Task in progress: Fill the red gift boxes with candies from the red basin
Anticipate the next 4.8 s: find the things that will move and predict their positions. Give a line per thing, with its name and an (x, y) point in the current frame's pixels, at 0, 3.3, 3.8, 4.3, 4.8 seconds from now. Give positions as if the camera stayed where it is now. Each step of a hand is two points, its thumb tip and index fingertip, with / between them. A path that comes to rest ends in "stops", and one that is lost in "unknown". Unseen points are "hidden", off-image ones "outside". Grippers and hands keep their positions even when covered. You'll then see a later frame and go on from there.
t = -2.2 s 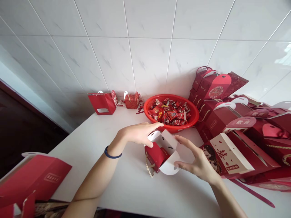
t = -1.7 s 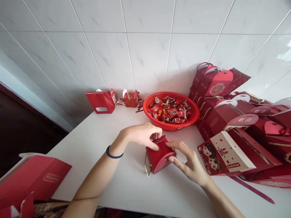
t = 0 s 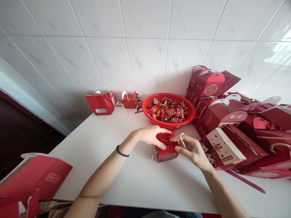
pinkish-red gift box with rounded flaps: (39, 177) (39, 177) (39, 177) (41, 176) (133, 142)
left hand: (166, 150)/(172, 133) (166, 131)/(170, 129) unknown

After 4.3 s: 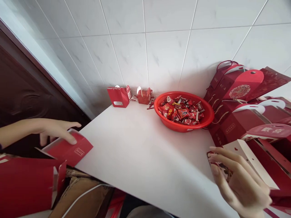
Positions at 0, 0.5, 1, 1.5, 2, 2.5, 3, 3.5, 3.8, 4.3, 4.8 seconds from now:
pinkish-red gift box with rounded flaps: (69, 148) (139, 136) (163, 144) (164, 147) (168, 144) stops
handful of red wrapped candies: hidden hidden hidden hidden hidden hidden hidden hidden (180, 103) (194, 105) (196, 106)
left hand: (81, 130)/(82, 128) (137, 122)/(138, 119) (162, 127)/(166, 131) (148, 150)/(166, 131) (154, 144)/(168, 126) (172, 120)/(178, 119) (172, 116)/(176, 117) (174, 108)/(182, 102) (177, 106)/(181, 97) (176, 120)/(179, 116) (182, 118)/(184, 116)
right hand: (213, 163)/(211, 159) (178, 150)/(173, 143) (174, 148)/(173, 142) (173, 158)/(177, 128) (178, 151)/(180, 129) (192, 105)/(189, 106) (203, 114)/(200, 115) (192, 104)/(193, 104) (179, 103)/(180, 105) (197, 99)/(198, 103) (198, 100)/(199, 102)

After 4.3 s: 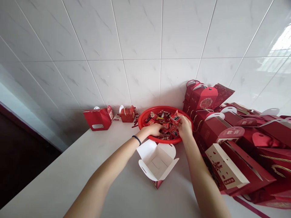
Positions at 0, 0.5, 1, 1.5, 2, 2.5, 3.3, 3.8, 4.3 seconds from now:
handful of red wrapped candies: (176, 119) (177, 120) (177, 120) (176, 120) (170, 120) (185, 118) (185, 119) (183, 119) (164, 141)
left hand: (163, 135)/(165, 131) (168, 132)/(169, 130) (162, 122)/(164, 112) (163, 114)/(160, 119) (165, 118)/(165, 116) (168, 122)/(171, 123) (167, 125)/(169, 126) (166, 123)/(162, 123) (147, 151)/(150, 147)
right hand: (177, 114)/(178, 116) (177, 114)/(179, 116) (178, 114)/(178, 115) (176, 116)/(176, 116) (169, 119)/(170, 117) (188, 113)/(188, 115) (188, 114)/(188, 116) (185, 114)/(185, 115) (158, 135)/(162, 138)

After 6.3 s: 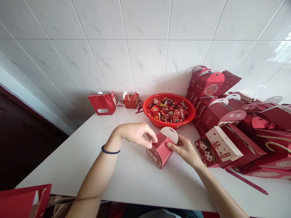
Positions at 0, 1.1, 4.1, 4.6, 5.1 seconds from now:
pinkish-red gift box with rounded flaps: (161, 148) (167, 153) hidden hidden hidden
tall red gift box with clear window: (23, 202) (23, 202) hidden hidden (129, 137)
left hand: (151, 149)/(157, 146) (168, 148)/(164, 144) unknown
right hand: (166, 142)/(167, 139) (161, 163)/(169, 143) unknown

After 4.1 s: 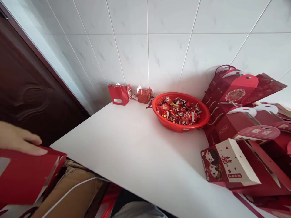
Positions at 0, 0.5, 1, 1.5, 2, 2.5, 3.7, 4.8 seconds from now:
tall red gift box with clear window: hidden hidden (132, 127) (165, 143) (159, 141) (162, 143) stops

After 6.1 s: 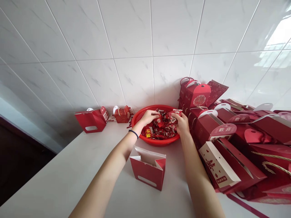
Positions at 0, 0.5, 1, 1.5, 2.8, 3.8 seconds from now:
tall red gift box with clear window: (149, 170) (149, 170) (149, 170) (149, 170) (149, 170) (149, 159)
handful of red and white candy packets: (176, 115) (175, 115) (175, 116) (165, 113) (159, 142) (163, 129)
left hand: (159, 116)/(161, 115) (160, 119)/(160, 122) (165, 123)/(165, 120) (154, 119)/(152, 117) (151, 147)/(151, 143) (146, 147)/(148, 146)
right hand: (171, 113)/(174, 112) (171, 113)/(173, 111) (171, 113)/(173, 112) (154, 117)/(158, 110) (155, 151)/(154, 145) (157, 137)/(155, 133)

